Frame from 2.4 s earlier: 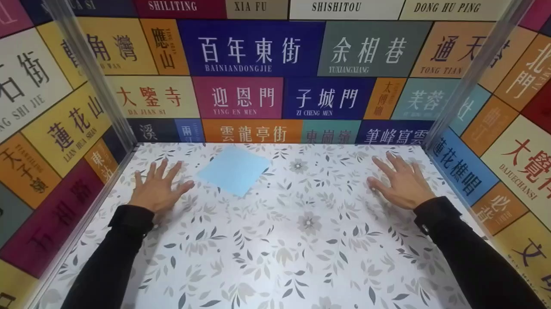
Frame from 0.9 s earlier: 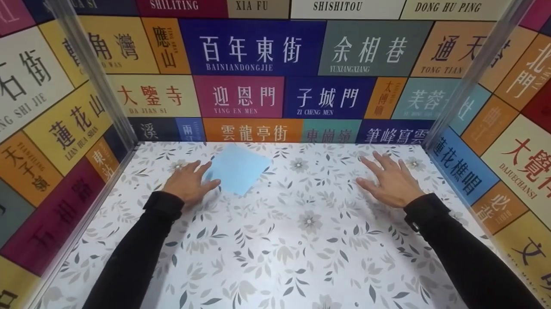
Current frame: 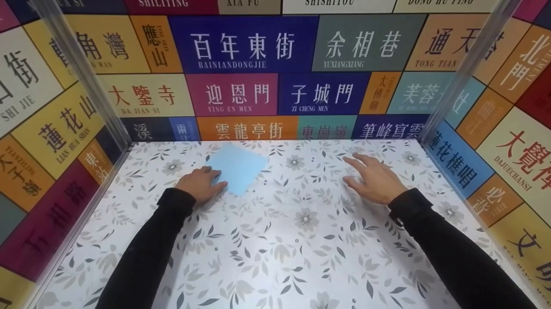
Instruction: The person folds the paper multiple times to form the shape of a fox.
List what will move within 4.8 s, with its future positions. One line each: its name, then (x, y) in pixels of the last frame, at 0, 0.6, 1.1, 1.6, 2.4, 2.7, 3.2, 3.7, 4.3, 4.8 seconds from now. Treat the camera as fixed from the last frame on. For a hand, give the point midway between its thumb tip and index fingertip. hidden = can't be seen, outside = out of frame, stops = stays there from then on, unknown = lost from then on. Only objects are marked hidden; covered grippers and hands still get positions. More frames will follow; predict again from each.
light blue paper sheet: (236, 168) (244, 176) (250, 182) (261, 188) (276, 197) (278, 196) (278, 198) (279, 201) (278, 212) (280, 215)
left hand: (228, 174) (234, 181) (238, 186) (247, 191) (266, 200) (268, 202) (268, 200) (264, 194) (266, 194) (268, 198)
right hand: (350, 164) (335, 169) (322, 175) (312, 184) (297, 205) (296, 208) (297, 211) (300, 213) (304, 221) (305, 227)

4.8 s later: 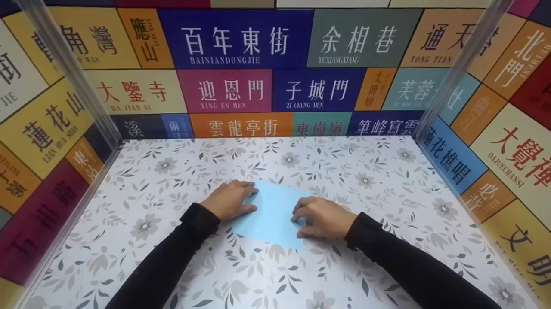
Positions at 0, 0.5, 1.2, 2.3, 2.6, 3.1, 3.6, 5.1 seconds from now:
light blue paper sheet: (275, 214) (272, 223) (275, 226) (274, 226) (274, 226) (274, 226) (274, 227) (278, 232)
left hand: (262, 196) (263, 202) (265, 205) (261, 193) (261, 189) (263, 188) (263, 188) (281, 203)
right hand: (301, 225) (301, 232) (305, 219) (309, 211) (309, 210) (310, 210) (310, 212) (310, 215)

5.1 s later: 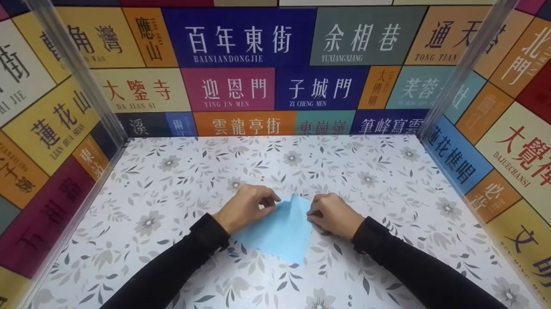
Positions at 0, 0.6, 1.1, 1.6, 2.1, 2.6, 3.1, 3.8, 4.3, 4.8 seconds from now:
light blue paper sheet: (280, 230) (294, 229) stops
left hand: (283, 201) (298, 240) (299, 246) (298, 248) (298, 250) (300, 255) (299, 255) (299, 257) stops
right hand: (312, 213) (315, 215) (317, 216) (317, 219) (319, 219) stops

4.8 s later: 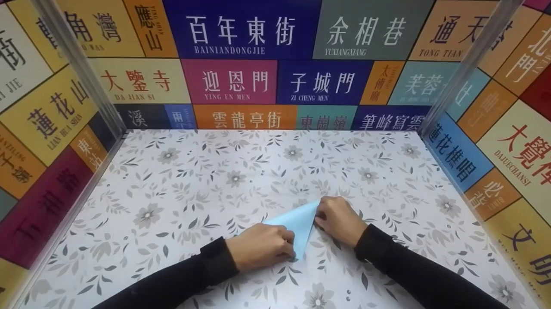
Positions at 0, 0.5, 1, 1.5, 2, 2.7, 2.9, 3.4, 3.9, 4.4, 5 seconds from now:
right hand: (323, 215) (322, 215) (325, 214) (326, 201) (297, 205) (286, 212) (285, 211) (284, 210) (287, 207) (294, 204) (300, 202)

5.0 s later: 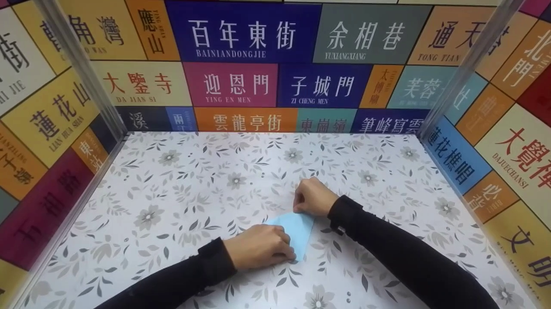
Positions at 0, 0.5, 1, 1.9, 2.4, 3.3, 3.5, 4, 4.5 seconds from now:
right hand: (301, 204) (306, 202) (312, 199) (323, 195) (326, 194) (311, 206) (307, 213) (310, 218) (311, 218)

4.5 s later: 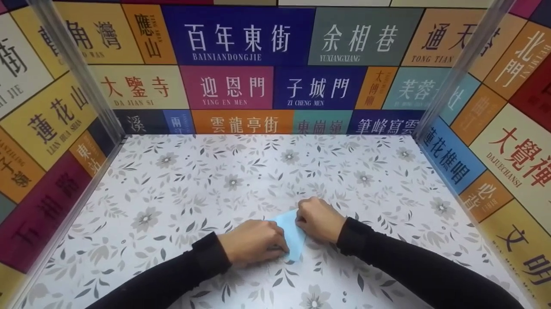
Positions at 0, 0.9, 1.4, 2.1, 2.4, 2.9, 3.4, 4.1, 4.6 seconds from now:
light blue paper sheet: (290, 232) (281, 234) stops
left hand: (291, 248) (281, 215) (279, 216) (273, 218) (271, 220) (265, 221) (259, 223) (254, 226) (248, 228)

